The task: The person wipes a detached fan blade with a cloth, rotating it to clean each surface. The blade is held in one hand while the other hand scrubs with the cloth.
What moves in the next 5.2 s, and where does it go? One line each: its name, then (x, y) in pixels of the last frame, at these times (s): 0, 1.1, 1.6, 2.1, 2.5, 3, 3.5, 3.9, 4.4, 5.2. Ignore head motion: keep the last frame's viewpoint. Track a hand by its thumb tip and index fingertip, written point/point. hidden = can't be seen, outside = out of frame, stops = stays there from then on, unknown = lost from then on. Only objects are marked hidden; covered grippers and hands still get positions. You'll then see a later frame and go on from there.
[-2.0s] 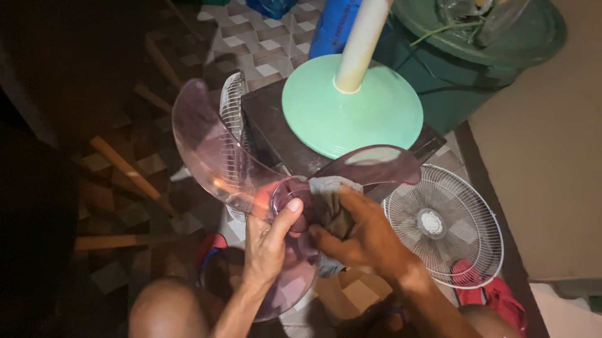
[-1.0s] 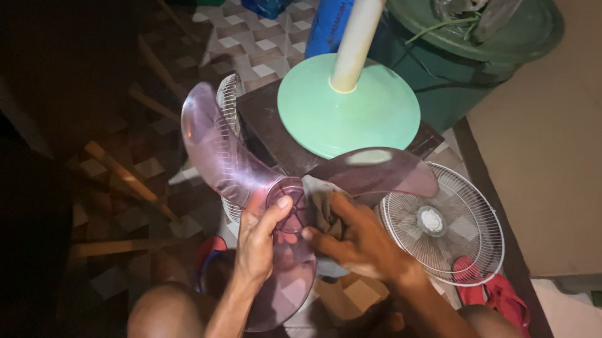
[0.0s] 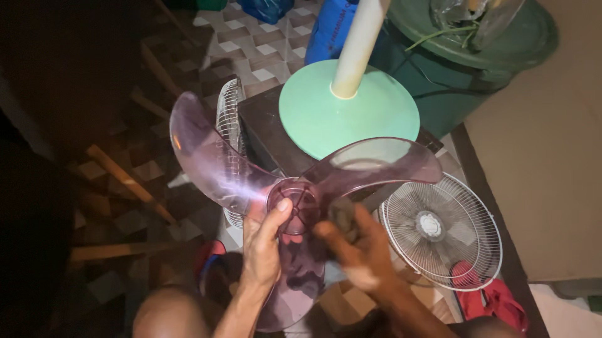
translucent purple fan blade: (294, 205) (306, 217) (303, 217) (302, 215) (290, 205) (305, 215) (306, 216) (307, 217) (310, 218) (301, 220)
gray cloth: (339, 222) (342, 235) (339, 236) (340, 232) (347, 221) (344, 229) (343, 227) (351, 222) (372, 212) (378, 222)
left hand: (284, 203)/(293, 187) (290, 212)/(303, 198) (286, 212)/(295, 202) (285, 211)/(292, 200) (273, 204)/(280, 194) (292, 211)/(299, 203) (296, 213)/(304, 205) (298, 214)/(305, 202) (302, 216)/(305, 204) (293, 217)/(298, 203)
right hand: (330, 226)/(328, 211) (346, 230)/(330, 219) (337, 219)/(325, 206) (337, 213)/(328, 201) (366, 199)/(355, 192) (351, 208)/(338, 197) (340, 201)/(333, 198) (360, 189)/(359, 193) (403, 170)/(399, 172) (426, 172)/(419, 189)

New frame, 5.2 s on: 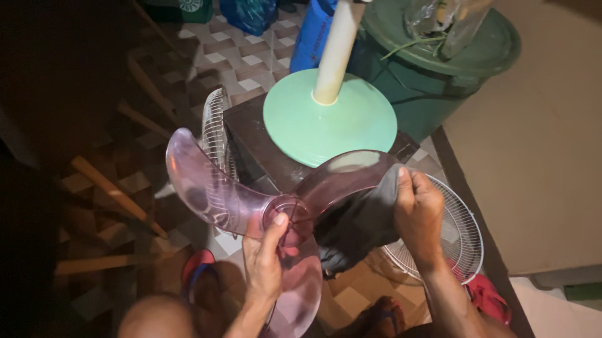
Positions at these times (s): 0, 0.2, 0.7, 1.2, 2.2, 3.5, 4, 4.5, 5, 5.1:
translucent purple fan blade: (287, 221) (286, 221) (294, 221) (298, 224) (293, 218) (281, 217) (272, 214) (276, 222) stops
gray cloth: (361, 221) (367, 224) (334, 209) (348, 207) (346, 228) (330, 237) (353, 222) (363, 215) (330, 236) (326, 229)
left hand: (279, 218)/(284, 205) (277, 217)/(285, 207) (287, 219)/(291, 207) (293, 222)/(293, 209) (278, 212)/(288, 206) (267, 213)/(277, 203) (262, 209)/(267, 198) (270, 213)/(275, 209) (276, 216)/(276, 211) (276, 216)/(275, 212)
right hand: (402, 170)/(398, 187) (413, 168)/(399, 185) (344, 184)/(343, 192) (379, 177)/(343, 192) (368, 196)/(354, 188) (321, 209)/(321, 203) (385, 184)/(381, 173) (387, 182)/(384, 176) (346, 199)/(349, 196) (336, 204)/(341, 201)

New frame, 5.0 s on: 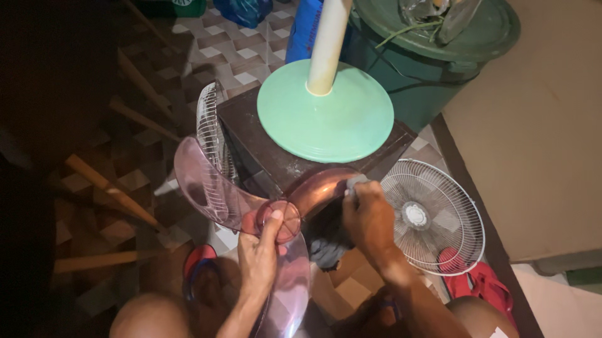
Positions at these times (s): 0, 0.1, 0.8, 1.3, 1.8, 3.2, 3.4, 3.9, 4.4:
translucent purple fan blade: (278, 221) (278, 221) (280, 221) (279, 220) (284, 218) (285, 220) (287, 219) stops
gray cloth: (332, 230) (328, 223) (330, 231) (321, 204) (320, 224) (322, 211) (322, 209) (342, 215) (348, 215)
left hand: (277, 211)/(277, 207) (277, 212)/(276, 207) (279, 214)/(277, 209) (277, 213)/(278, 211) (285, 212)/(281, 206) (284, 213)/(283, 211) (286, 212)/(286, 215) (289, 216)/(286, 209) (291, 214)/(288, 210)
right hand: (348, 193)/(351, 190) (338, 198)/(342, 194) (348, 188)/(348, 182) (316, 206)/(317, 197) (317, 231)/(314, 218) (314, 246)/(312, 222) (323, 239)/(324, 205) (349, 219)/(356, 193) (349, 220)/(351, 201)

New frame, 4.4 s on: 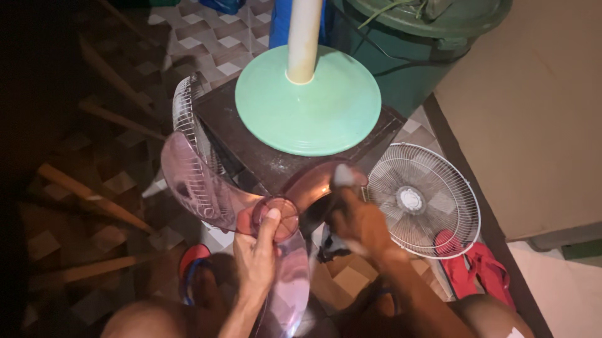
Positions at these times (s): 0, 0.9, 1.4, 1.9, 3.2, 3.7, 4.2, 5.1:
gray cloth: (336, 208) (337, 215) (321, 195) (295, 221) (324, 239) (324, 222) (336, 220) (335, 217)
right hand: (337, 214)/(339, 193) (342, 208)/(354, 183) (319, 217)/(319, 190) (293, 231)/(281, 217) (342, 233)/(333, 204) (334, 229)/(344, 193) (355, 190)/(357, 183) (366, 178)/(358, 185)

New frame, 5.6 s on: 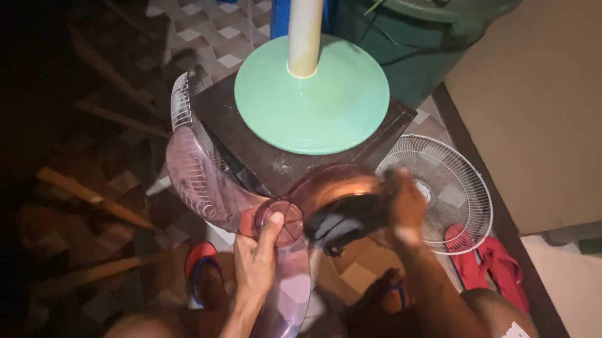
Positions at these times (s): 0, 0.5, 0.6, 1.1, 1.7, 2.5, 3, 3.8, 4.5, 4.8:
translucent purple fan blade: (279, 222) (277, 223) (280, 224) (279, 225) (277, 221) (277, 220) (280, 219) (277, 216) (280, 235) (284, 194)
gray cloth: (350, 216) (363, 202) (358, 201) (324, 223) (324, 259) (307, 220) (311, 227) (352, 243) (376, 249) (357, 285)
left hand: (277, 217)/(277, 208) (275, 217)/(277, 209) (277, 217)/(276, 207) (276, 218)/(275, 208) (271, 215)/(276, 207) (276, 213)/(282, 206) (278, 214)/(280, 207) (271, 208)/(278, 204) (282, 228)/(286, 216) (283, 223)/(246, 195)
right hand: (406, 172)/(389, 177) (381, 188)/(385, 179) (362, 197)/(366, 185) (333, 218)/(330, 201) (342, 244)/(333, 237) (313, 215)/(301, 202) (315, 218)/(302, 199) (380, 212)/(370, 206) (352, 227)/(359, 209) (361, 227)/(367, 228)

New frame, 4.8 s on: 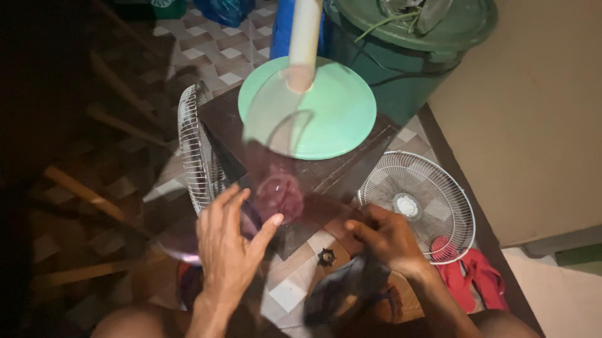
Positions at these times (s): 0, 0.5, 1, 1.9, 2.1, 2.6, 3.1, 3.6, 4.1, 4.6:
translucent purple fan blade: (279, 198) (281, 189) (289, 187) (257, 211) (268, 215) (279, 219) stops
gray cloth: (346, 282) (347, 273) (339, 283) (357, 231) (349, 217) (353, 221) (329, 208) (310, 211) (344, 203) (335, 200)
left hand: (279, 219)/(246, 194) (299, 247)/(284, 239) (288, 234)/(279, 220) (255, 215)/(264, 204) (265, 219)/(276, 208) (279, 223)/(283, 213) (281, 226)/(280, 213) stops
right hand: (350, 227)/(356, 229) (348, 228)/(354, 236) (343, 236)/(344, 242) (375, 213)/(373, 213) (374, 203)/(369, 200) (390, 187)/(383, 194) (324, 214)/(335, 185) (300, 241)/(297, 209) (342, 212)/(354, 177) (328, 219)/(327, 180)

